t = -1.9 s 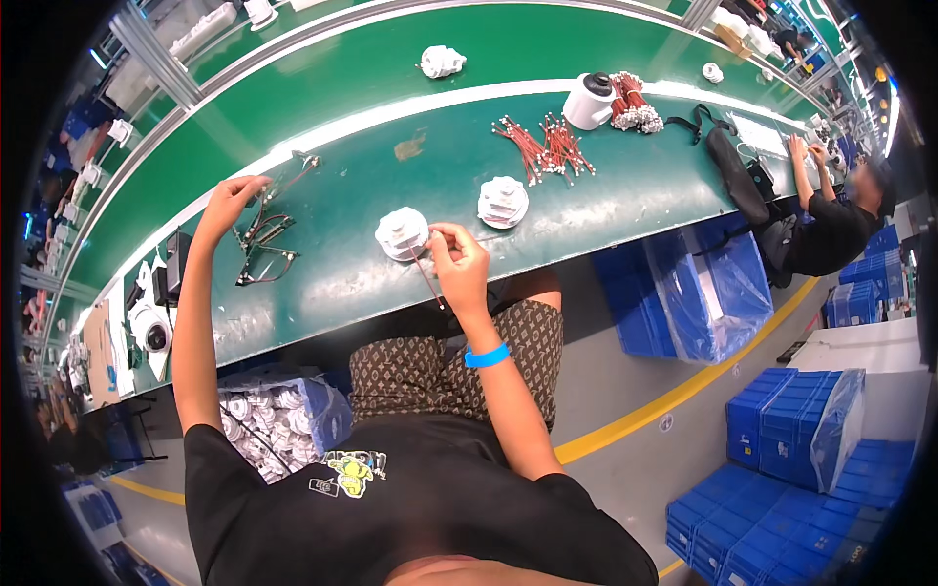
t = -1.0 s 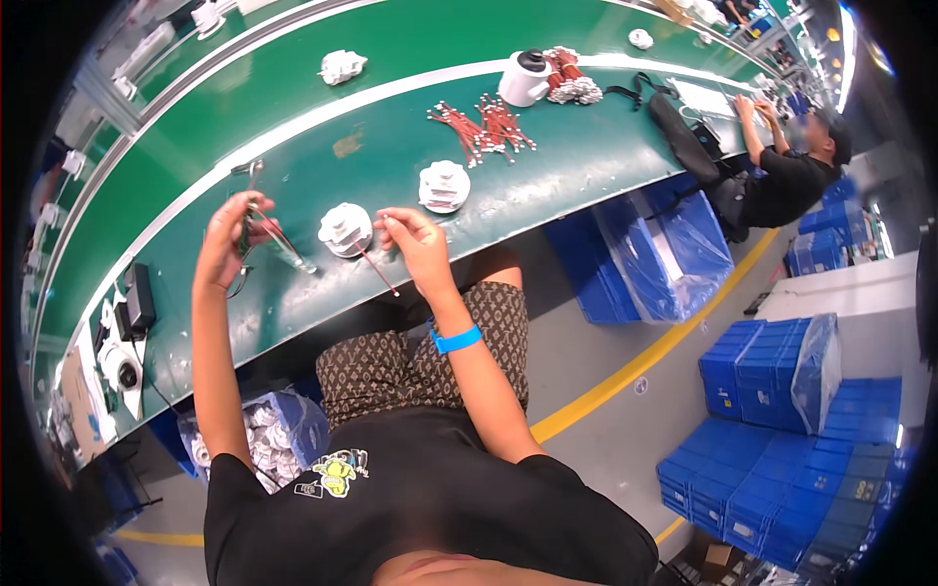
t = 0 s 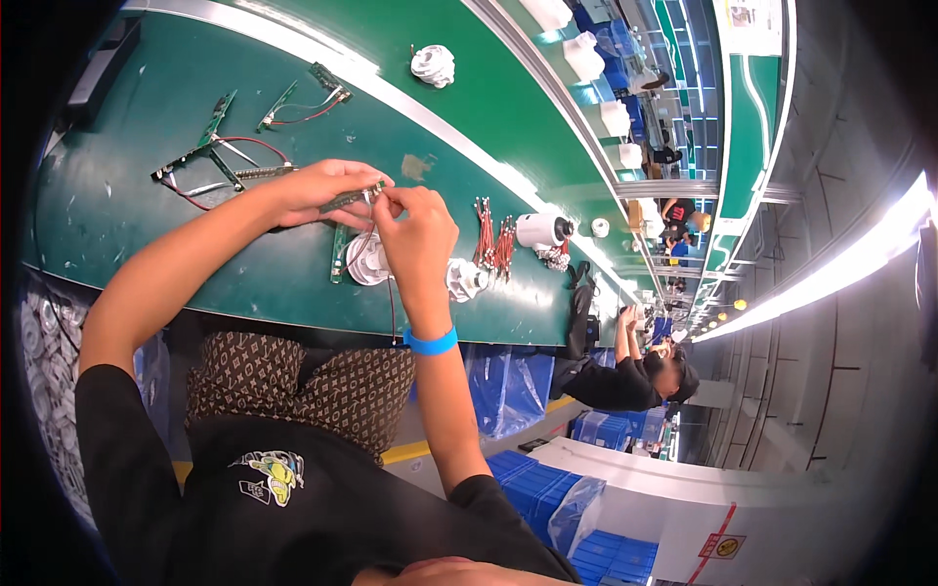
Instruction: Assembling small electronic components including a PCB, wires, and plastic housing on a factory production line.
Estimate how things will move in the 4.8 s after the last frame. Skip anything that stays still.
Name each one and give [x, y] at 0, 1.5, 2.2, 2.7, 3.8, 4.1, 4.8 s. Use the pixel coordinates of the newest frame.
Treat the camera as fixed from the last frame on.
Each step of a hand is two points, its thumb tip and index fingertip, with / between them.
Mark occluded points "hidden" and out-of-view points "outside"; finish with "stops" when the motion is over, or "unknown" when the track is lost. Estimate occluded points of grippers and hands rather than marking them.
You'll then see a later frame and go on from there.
white round plastic housing with wires: [368, 258] [394, 267] [398, 239] [566, 79] stops
green circuit board pair joined by wires: [344, 220] [371, 235] [373, 241] [553, 110] stops
white round plastic housing with wires: [432, 66] [432, 66] [432, 66] [432, 66] [432, 66] [432, 66] outside
left hand: [377, 174]/[389, 187] [364, 176]/[377, 186] [355, 143]/[372, 161] [354, 142]/[359, 148] [364, 159]/[374, 148] [353, 13]/outside [181, 19]/outside
right hand: [384, 199]/[389, 199] [371, 190]/[374, 196] [419, 197]/[405, 198] [493, 100]/[494, 87] [371, 239]/[396, 215] [366, 245]/[391, 217] [364, 246]/[389, 218]

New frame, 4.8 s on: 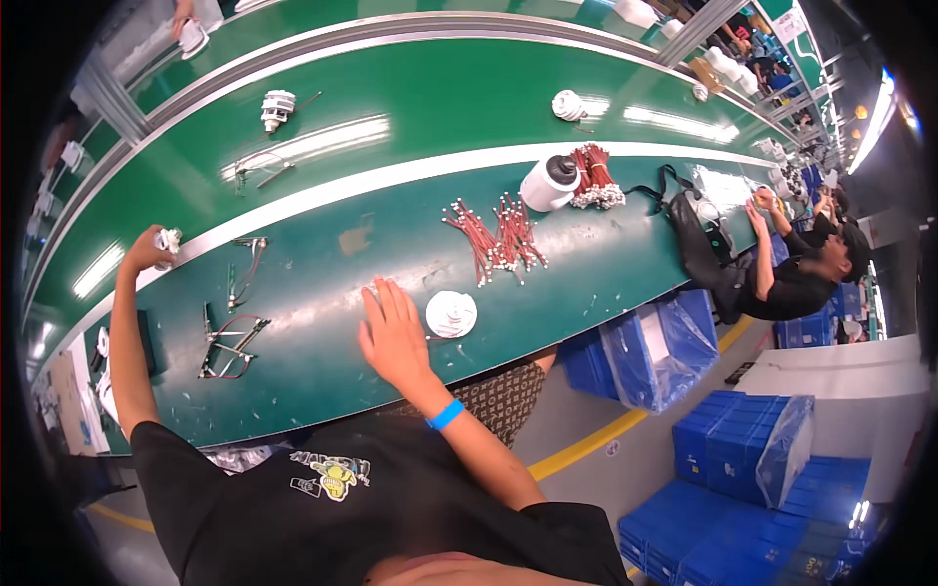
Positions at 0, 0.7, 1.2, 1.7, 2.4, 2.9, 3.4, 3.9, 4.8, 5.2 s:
white round plastic housing with wires: [277, 108] [277, 108] [277, 108] [277, 108] [211, 186] [294, 426] [345, 420] [351, 374] [360, 341] [361, 343]
green circuit board pair joined by wires: [259, 173] [259, 173] [218, 190] [206, 196] [172, 163] [148, 215] [264, 339] [297, 345] [353, 381] [315, 384]
white round plastic housing with wires: [167, 243] [399, 257] [375, 250] stops
left hand: [166, 263]/[161, 225] [397, 280]/[404, 223] [244, 169]/[239, 160] [190, 198]/[188, 201] [164, 159]/[161, 144] [112, 240]/[117, 201] [236, 369]/[229, 327] [267, 364]/[271, 330] [289, 341]/[313, 324] [271, 362]/[294, 341]
right hand: [366, 324]/[369, 290] [360, 333]/[362, 326] [365, 330]/[365, 316] [366, 326]/[365, 313] [359, 319]/[363, 312] [364, 323]/[366, 313] [325, 399]/[344, 384] [349, 394]/[358, 400] [401, 395]/[411, 380] [399, 371]/[395, 357]

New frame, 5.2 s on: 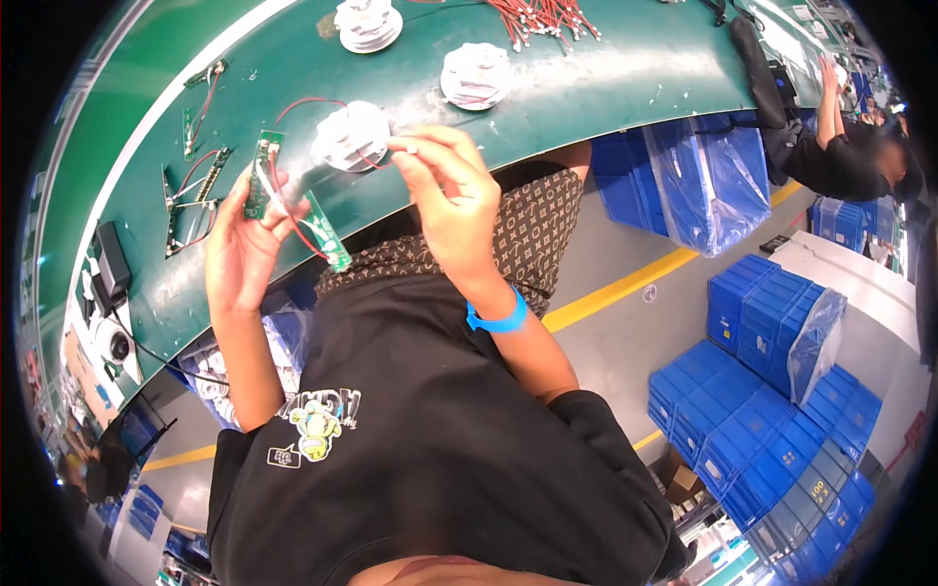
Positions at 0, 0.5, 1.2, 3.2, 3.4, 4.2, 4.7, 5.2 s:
white round plastic housing with wires: [353, 135] [354, 130] [354, 130] [318, 70] [325, 59] [161, 33] stops
green circuit board pair joined by wires: [289, 202] [331, 204] [337, 201] [254, 100] [291, 79] [140, 66] stops
white round plastic housing with wires: outside outside outside outside outside [178, 36] [198, 20] [332, 129]
left hand: [233, 193]/[264, 158] [275, 192]/[307, 156] [291, 199]/[306, 161] [291, 102]/[215, 79] [345, 95]/[253, 51] [171, 65]/[173, 27] [205, 57]/[194, 19] [372, 151]/[318, 110]
right hand: [408, 155]/[402, 137] [366, 162]/[364, 143] [342, 181]/[343, 163] [355, 166]/[344, 129] [357, 174]/[346, 147] [332, 168]/[326, 144] [350, 171]/[347, 160] [567, 24]/[565, 15]

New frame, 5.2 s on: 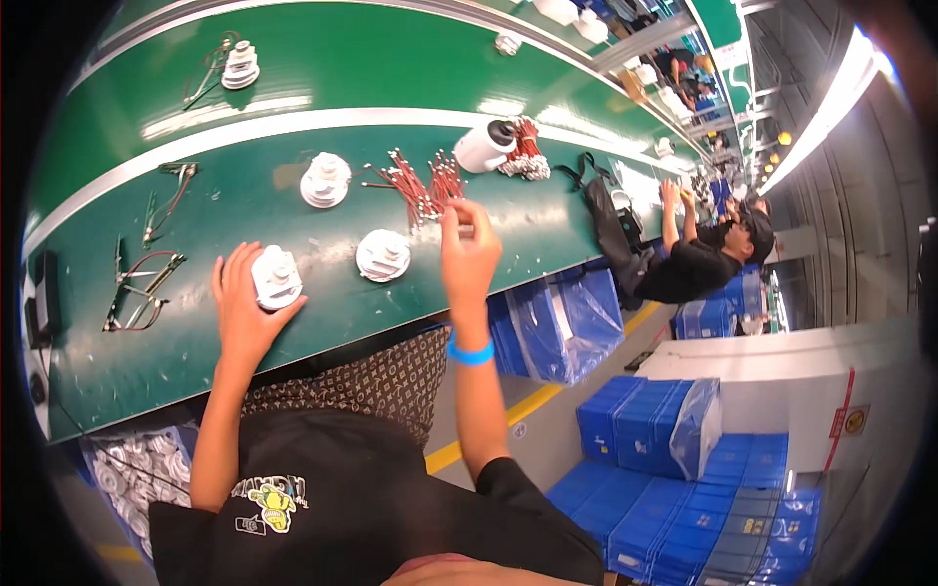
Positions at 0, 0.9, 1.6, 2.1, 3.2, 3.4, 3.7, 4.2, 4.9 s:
white round plastic housing with wires: [276, 277] [266, 283] [306, 283] [335, 297] [333, 297] [320, 298] [302, 302] [328, 320] [356, 299]
red wire with white connectors: [451, 202] [554, 129] [341, 328] [328, 290] [327, 302] [337, 303] hidden hidden hidden
left hand: [293, 299]/[258, 252] [307, 313]/[264, 250] [304, 304]/[237, 246] [325, 306]/[284, 237] [334, 315]/[312, 263] [334, 316]/[308, 261] [325, 315]/[302, 249] [160, 208]/[158, 198] [150, 223]/[141, 193]
right hand: [452, 212]/[451, 204] [546, 135]/[535, 141] [343, 325]/[338, 323] [325, 297]/[323, 296] [330, 304]/[329, 304] [335, 306]/[342, 302] [300, 309]/[299, 293] [347, 277]/[343, 267] [347, 228]/[350, 225]

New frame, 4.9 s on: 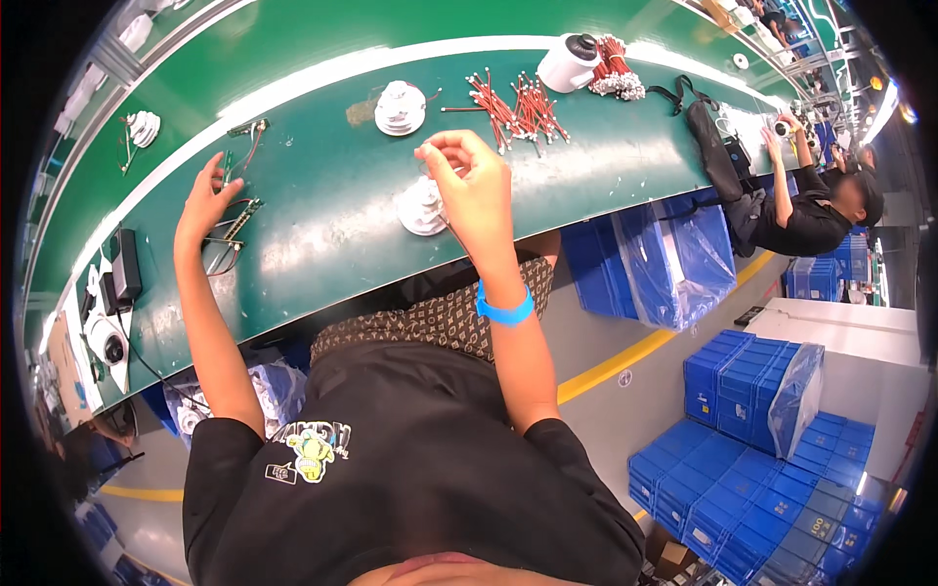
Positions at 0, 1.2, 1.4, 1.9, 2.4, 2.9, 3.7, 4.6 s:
green circuit board pair joined by wires: [246, 144] [246, 144] [246, 151] [265, 152] [311, 200] [391, 246] [400, 242] [395, 224]
left hand: [232, 181]/[220, 157] [239, 143]/[236, 115] [242, 140]/[247, 122] [234, 150]/[244, 125] [258, 196]/[271, 172] [363, 242]/[373, 214] [367, 225]/[382, 210] [371, 231]/[383, 211]
right hand: [426, 151]/[431, 149] [431, 212]/[439, 200] [437, 218]/[439, 205] [434, 214]/[429, 197] [424, 222]/[412, 204] [417, 229]/[415, 216] [410, 224]/[413, 219] [412, 223]/[414, 213]

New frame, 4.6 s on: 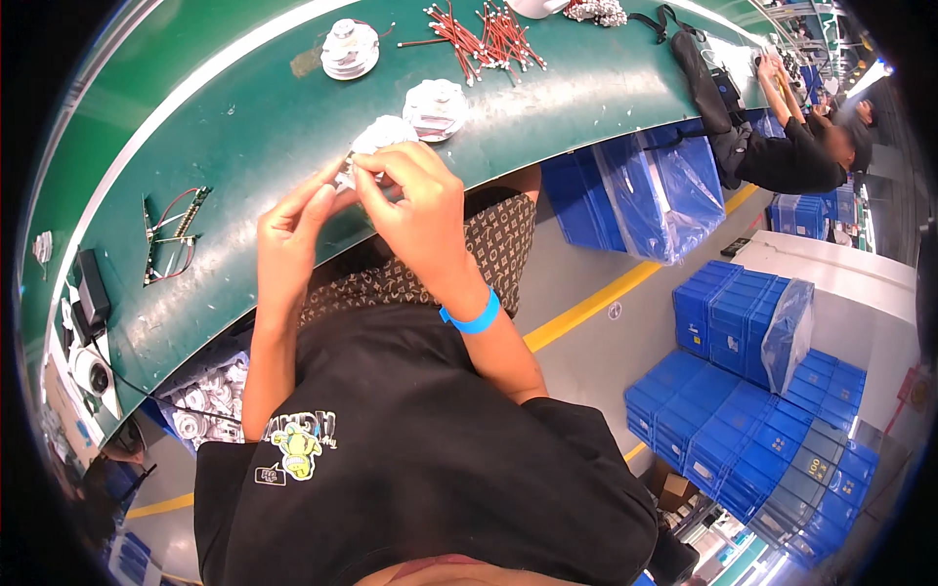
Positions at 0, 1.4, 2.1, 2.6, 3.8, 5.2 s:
white round plastic housing with wires: [384, 141] [387, 145] [383, 142] [386, 144] [342, 148] outside
green circuit board pair joined by wires: [347, 179] [368, 207] [370, 210] [371, 213] [329, 164] [184, 39]
left hand: [326, 190]/[338, 165] [320, 177]/[349, 151] [336, 188]/[353, 155] [339, 192]/[355, 160] [351, 200]/[324, 128] [86, 122]/[78, 114]
right hand: [371, 173]/[372, 161] [402, 176]/[401, 161] [375, 184]/[375, 164] [376, 189]/[378, 169] [384, 195]/[403, 115] [346, 220]/[340, 198]

